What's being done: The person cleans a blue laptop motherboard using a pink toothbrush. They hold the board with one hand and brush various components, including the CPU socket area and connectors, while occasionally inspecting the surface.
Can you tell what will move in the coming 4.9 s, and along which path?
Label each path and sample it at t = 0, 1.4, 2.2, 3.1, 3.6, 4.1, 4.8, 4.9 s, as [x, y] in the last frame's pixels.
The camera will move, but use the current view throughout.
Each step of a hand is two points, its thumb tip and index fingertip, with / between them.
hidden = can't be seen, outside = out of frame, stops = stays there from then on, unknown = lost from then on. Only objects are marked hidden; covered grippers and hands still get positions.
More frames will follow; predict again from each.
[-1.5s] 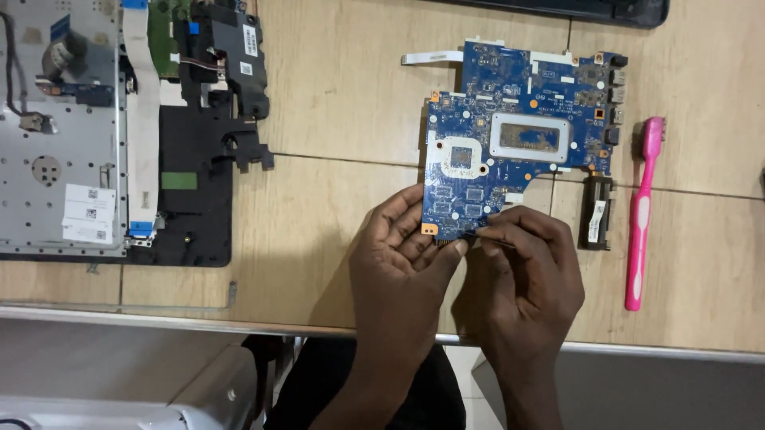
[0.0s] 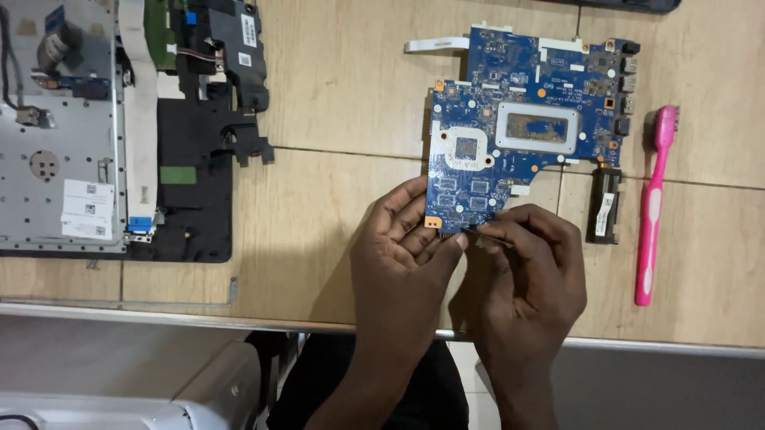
gray metal utility blade: [490, 238] [487, 245] [483, 252] [478, 252] [477, 252] stops
left hand: [464, 237]/[431, 184] [462, 227]/[426, 182] [460, 229]/[426, 183] [457, 229]/[428, 184] [451, 228]/[429, 184] stops
right hand: [490, 235]/[484, 226] [490, 246]/[486, 239] [482, 253]/[489, 250] [472, 242]/[469, 258] [473, 241]/[466, 259] [473, 246]/[463, 266] [470, 240]/[460, 262] [470, 240]/[458, 259]

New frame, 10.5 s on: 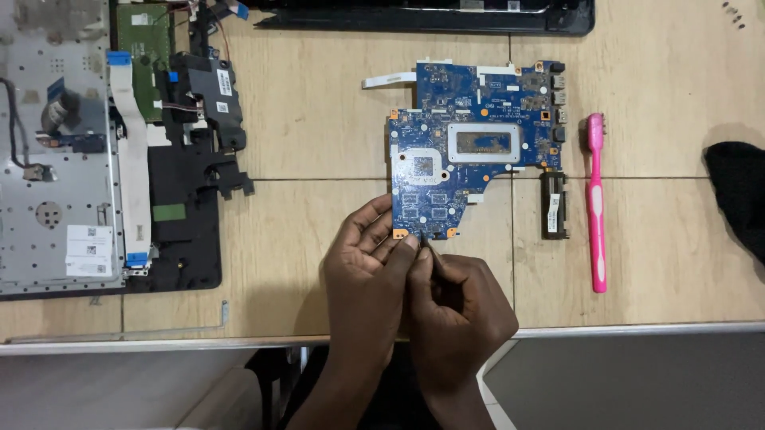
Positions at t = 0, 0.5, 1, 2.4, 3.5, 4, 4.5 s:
pink toothbrush: [596, 202] [596, 202] [596, 202] [596, 202] [596, 202] [596, 202] [578, 233]
gray metal utility blade: [434, 258] [433, 258] [437, 262] [425, 267] [515, 259] [625, 201] [612, 193]
right hand: [429, 248]/[427, 268] [428, 251]/[423, 269] [436, 262]/[436, 267] [423, 260]/[423, 283] [532, 263]/[517, 266] [628, 201]/[617, 228] [588, 283]/[582, 265]

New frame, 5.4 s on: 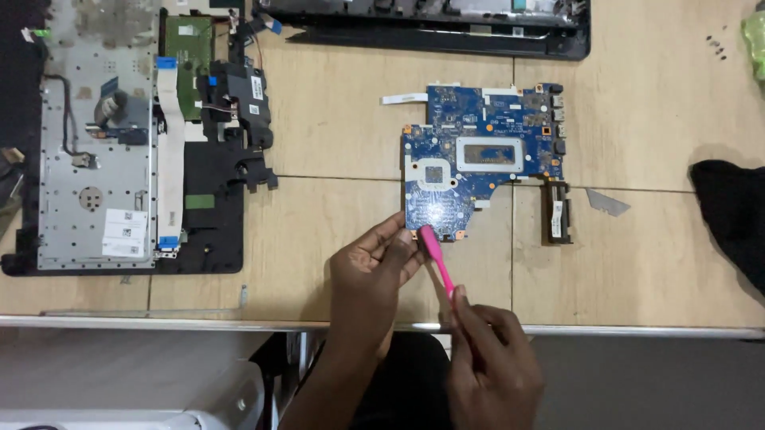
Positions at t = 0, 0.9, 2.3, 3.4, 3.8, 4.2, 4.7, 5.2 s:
pink toothbrush: [454, 301] [487, 258] [501, 253] [489, 249] [492, 249] [484, 246] [490, 249] [498, 252]
left hand: [410, 237]/[402, 213] [429, 245]/[413, 210] [430, 250]/[408, 217] [426, 243]/[409, 210] stops
right hand: [451, 313]/[456, 290] [465, 247]/[478, 244] [485, 234]/[495, 265] [446, 231]/[484, 249] [455, 225]/[483, 251] [433, 237]/[471, 254] [435, 237]/[473, 252] [450, 231]/[484, 253]

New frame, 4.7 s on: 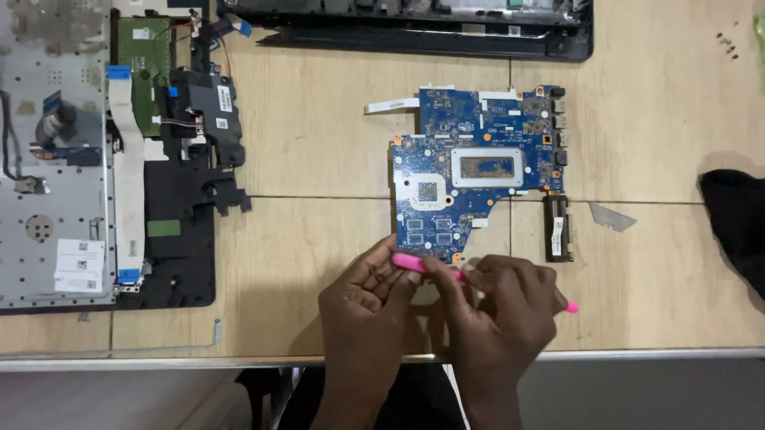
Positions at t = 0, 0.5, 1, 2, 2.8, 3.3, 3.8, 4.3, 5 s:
pink toothbrush: [485, 283] [496, 285] [492, 285] [519, 292] [505, 288] [500, 287] [501, 289] [486, 280] [516, 287]
left hand: [418, 272]/[395, 231] [418, 270]/[398, 230] [416, 271]/[395, 231] [413, 269]/[392, 240] [426, 262]/[414, 231] [423, 260]/[402, 228] [405, 261]/[399, 225] [405, 260]/[416, 226] [428, 268]/[392, 226]
right hand: [425, 263]/[467, 279] [441, 255]/[478, 279] [438, 255]/[475, 279] [478, 259]/[509, 280] [445, 249]/[490, 286] [438, 250]/[485, 282] [445, 256]/[496, 273] [428, 246]/[468, 274] [470, 252]/[509, 264]

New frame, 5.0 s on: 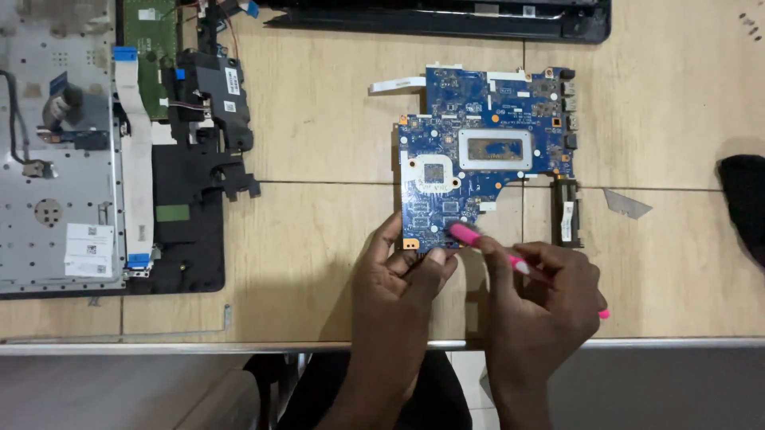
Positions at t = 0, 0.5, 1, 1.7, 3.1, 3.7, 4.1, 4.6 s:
pink toothbrush: [530, 271] [469, 295] [468, 301] [473, 304] [480, 302] [501, 317] [487, 316] [488, 320]
left hand: [441, 251]/[402, 211] [436, 248]/[400, 222] [432, 251]/[433, 224] [432, 251]/[432, 225] [441, 250]/[432, 237] [446, 253]/[397, 224] [439, 244]/[448, 246] [439, 248]/[447, 246]
right hand: [482, 237]/[522, 248] [459, 300]/[465, 262] [470, 322]/[447, 257] [478, 328]/[446, 262] [483, 320]/[457, 263] [493, 315]/[498, 262] [479, 311]/[472, 266] [486, 321]/[465, 270]

